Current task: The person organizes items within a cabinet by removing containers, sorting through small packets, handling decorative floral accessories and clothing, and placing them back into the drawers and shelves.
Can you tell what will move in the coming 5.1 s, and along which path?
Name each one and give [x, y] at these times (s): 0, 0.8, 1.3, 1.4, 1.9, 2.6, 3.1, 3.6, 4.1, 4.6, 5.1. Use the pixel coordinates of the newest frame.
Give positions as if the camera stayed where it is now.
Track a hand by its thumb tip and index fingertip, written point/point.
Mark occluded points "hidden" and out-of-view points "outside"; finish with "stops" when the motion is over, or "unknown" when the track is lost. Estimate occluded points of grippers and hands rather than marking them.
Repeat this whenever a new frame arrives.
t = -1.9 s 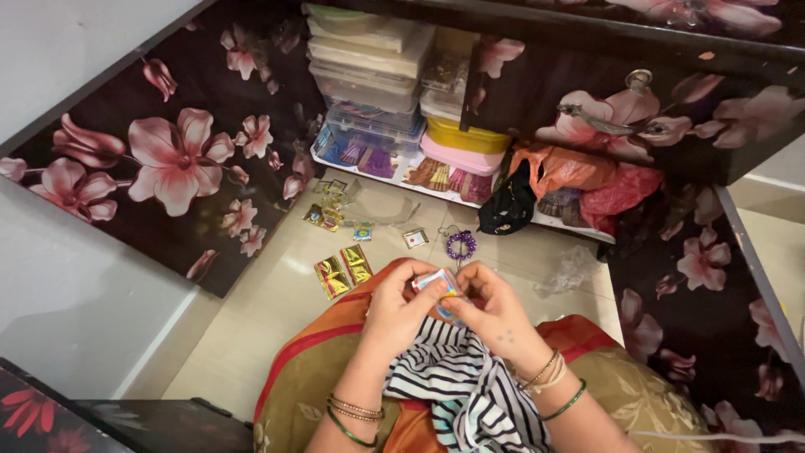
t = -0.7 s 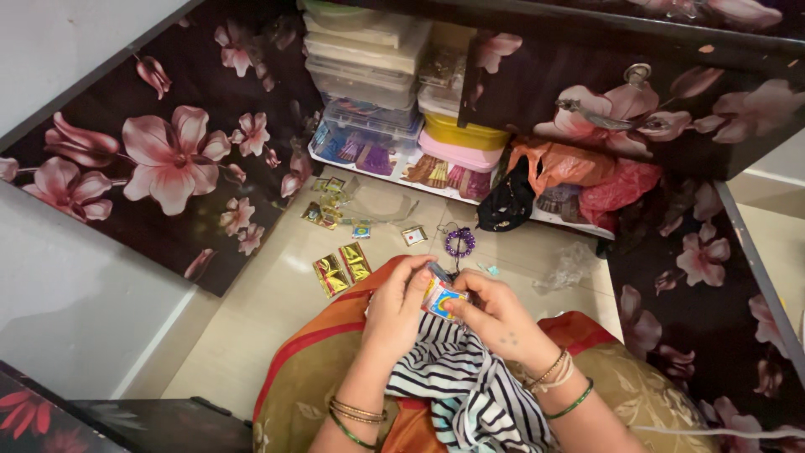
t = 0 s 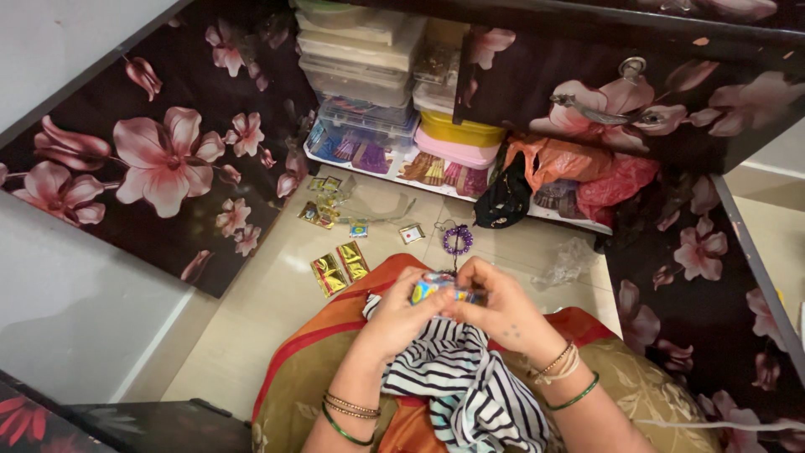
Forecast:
blue and yellow sachet strip: [440, 291] [449, 300] [438, 297] [441, 288] [434, 272] [435, 297] [445, 290] [460, 204] [357, 153] [331, 142] [331, 142]
blue and yellow sachet strip: [380, 210] [380, 210] [380, 210] [380, 210] [380, 210] [380, 210] [380, 210] [382, 198] [359, 190] [341, 184] [326, 179]
left hand: [449, 295]/[444, 283] [423, 265]/[448, 261] [416, 259]/[438, 270] [417, 261]/[436, 277] [418, 263]/[439, 256] [415, 268]/[445, 284] [405, 271]/[444, 307] [398, 208]/[382, 198] [359, 197]/[347, 200] [353, 185]/[339, 188] [314, 193]/[310, 193]
right hand: [447, 310]/[459, 293] [460, 275]/[458, 277] [434, 327]/[437, 272] [436, 315]/[444, 276] [432, 303]/[449, 258] [429, 332]/[431, 260] [443, 312]/[446, 262] [454, 216]/[462, 178] [353, 156]/[346, 126] [336, 146]/[344, 126] [341, 215]/[335, 199]

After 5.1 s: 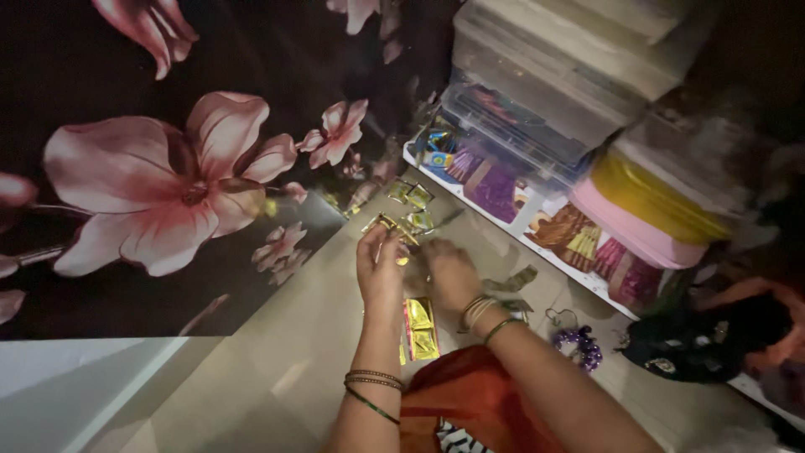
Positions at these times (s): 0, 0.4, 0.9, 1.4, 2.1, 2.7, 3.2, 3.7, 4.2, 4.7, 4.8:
blue and yellow sachet strip: [421, 233] [428, 279] outside outside outside outside outside outside outside outside outside
left hand: [393, 239]/[385, 228] [421, 250]/[431, 251] outside outside outside outside outside outside outside outside outside
right hand: [420, 278]/[419, 251] [456, 347]/[450, 334] outside outside outside outside outside outside outside outside outside

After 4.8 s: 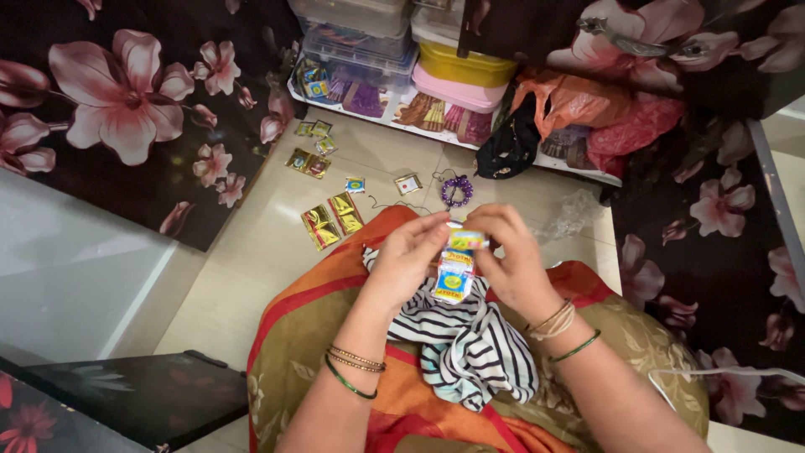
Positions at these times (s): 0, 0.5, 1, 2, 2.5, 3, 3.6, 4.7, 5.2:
blue and yellow sachet strip: [458, 258] [461, 235] [435, 202] [319, 56] [328, 55] [327, 52] [348, 65] stops
single blue sachet: [355, 185] [355, 185] [355, 185] [355, 185] [355, 185] [355, 185] [355, 185] [359, 174] [372, 170]
short strip of small sachets: [314, 131] [314, 131] [314, 131] [314, 131] [314, 131] [314, 131] [314, 131] [329, 130] [334, 135]
left hand: [441, 230]/[452, 218] [453, 243]/[448, 212] [435, 222]/[432, 186] [317, 91]/[288, 84] [334, 87]/[310, 77] [333, 92]/[308, 81] [340, 105]/[312, 93] [331, 132]/[320, 108] [331, 133]/[316, 112]
right hand: [480, 247]/[468, 227] [473, 241]/[471, 219] [468, 222]/[455, 200] [329, 78]/[337, 46] [337, 82]/[351, 50] [337, 78]/[349, 58] [356, 98]/[371, 66] [351, 163]/[341, 146] [361, 158]/[356, 144]

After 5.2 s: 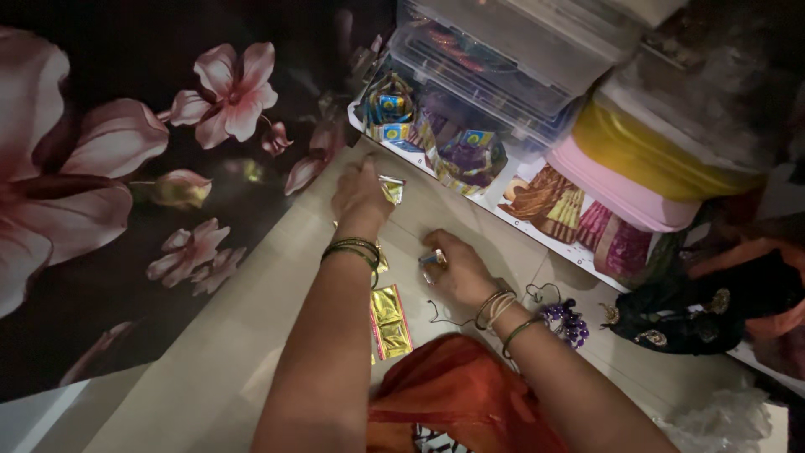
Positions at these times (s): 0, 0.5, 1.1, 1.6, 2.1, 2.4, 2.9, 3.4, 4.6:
single blue sachet: [431, 260] [436, 257] [436, 256] [440, 258] [443, 259] [443, 238] hidden hidden hidden
short strip of small sachets: [390, 189] [385, 193] [401, 190] [412, 212] [434, 218] [439, 195] [410, 143] [380, 88] [380, 88]
left hand: [391, 205]/[377, 165] [389, 201]/[378, 188] [395, 212]/[388, 187] [414, 228]/[400, 214] [427, 193]/[424, 199] [427, 169]/[426, 182] [409, 139]/[368, 110] [399, 145]/[368, 119] [380, 212]/[377, 192]
right hand: [428, 268]/[426, 241] [429, 261]/[430, 240] [429, 260]/[431, 239] [421, 216]/[417, 194] [424, 232]/[429, 217] [430, 197]/[435, 173] [402, 74]/[414, 36] [403, 74]/[401, 38] [386, 186]/[386, 154]

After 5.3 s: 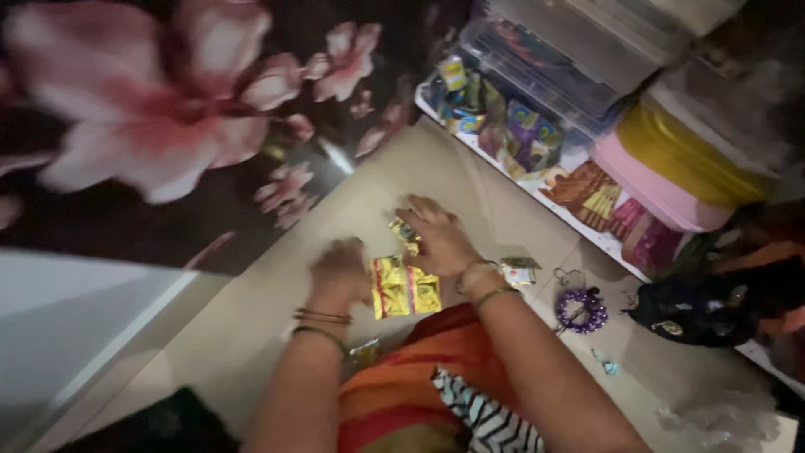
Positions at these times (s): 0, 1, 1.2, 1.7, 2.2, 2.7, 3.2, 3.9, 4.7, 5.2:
blue and yellow sachet strip: [463, 106] [463, 106] [463, 106] [463, 106] [463, 106] [463, 106] [463, 106] [463, 106] [463, 106] [454, 90]
brown and gold sachet pair: [406, 235] [445, 262] [446, 267] [442, 269] [468, 253] [469, 249] [491, 239] hidden hidden hidden
shiny gold sachet sheet: [405, 287] [383, 280] [394, 275] [402, 275] [456, 278] [469, 268] [493, 263] [469, 220] [511, 125] [496, 100]
white and gold sachet with red dot: [518, 271] [518, 271] [518, 271] [518, 271] [518, 271] [526, 281] [506, 252] [466, 212] [484, 143] [496, 97]
left hand: [366, 288]/[356, 248] [375, 301]/[366, 283] [401, 285]/[384, 282] [405, 276]/[386, 267] [453, 232]/[463, 240] [469, 235]/[460, 235] [483, 229]/[488, 230] [467, 206]/[471, 202] [486, 195]/[449, 169] [473, 111]/[433, 90]
right hand: [406, 260]/[396, 213] [463, 264]/[462, 254] [452, 269]/[452, 253] [441, 270]/[459, 253] [466, 263]/[471, 241] [538, 274]/[537, 265] [512, 252]/[533, 245] [473, 240]/[476, 228] [513, 126]/[532, 114] [511, 106]/[520, 105]

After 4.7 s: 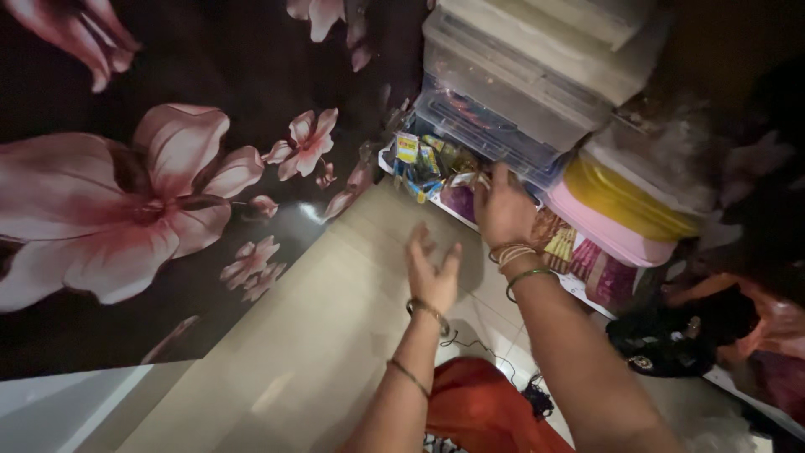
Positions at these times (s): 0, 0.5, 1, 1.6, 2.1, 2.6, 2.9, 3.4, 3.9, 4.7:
blue and yellow sachet strip: [419, 174] [419, 152] [415, 154] [414, 145] [409, 155] [406, 151] [409, 155] [402, 150] [400, 149] [408, 160]
shiny gold sachet sheet: [475, 182] [459, 163] [426, 135] [426, 123] [417, 117] [418, 129] [415, 119] [442, 118] [443, 123] [428, 122]
white and gold sachet with red dot: [451, 204] [458, 159] [422, 133] [418, 127] [415, 122] [416, 131] [418, 137] [420, 147] [422, 158] [445, 135]
left hand: [458, 250]/[420, 226] [438, 171]/[398, 153] [439, 171]/[407, 157] [436, 167]/[404, 155] [440, 170]/[404, 148] [428, 172]/[400, 150] [433, 176]/[406, 150] [427, 179]/[400, 155] [426, 187]/[408, 167] [433, 177]/[405, 160]
right hand: [477, 184]/[494, 172] [474, 169]/[481, 167] [440, 134]/[449, 128] [436, 120]/[448, 109] [423, 111]/[432, 94] [427, 116]/[429, 109] [412, 127]/[417, 117] [417, 179]/[421, 148] [415, 196]/[430, 160] [470, 125]/[470, 121]

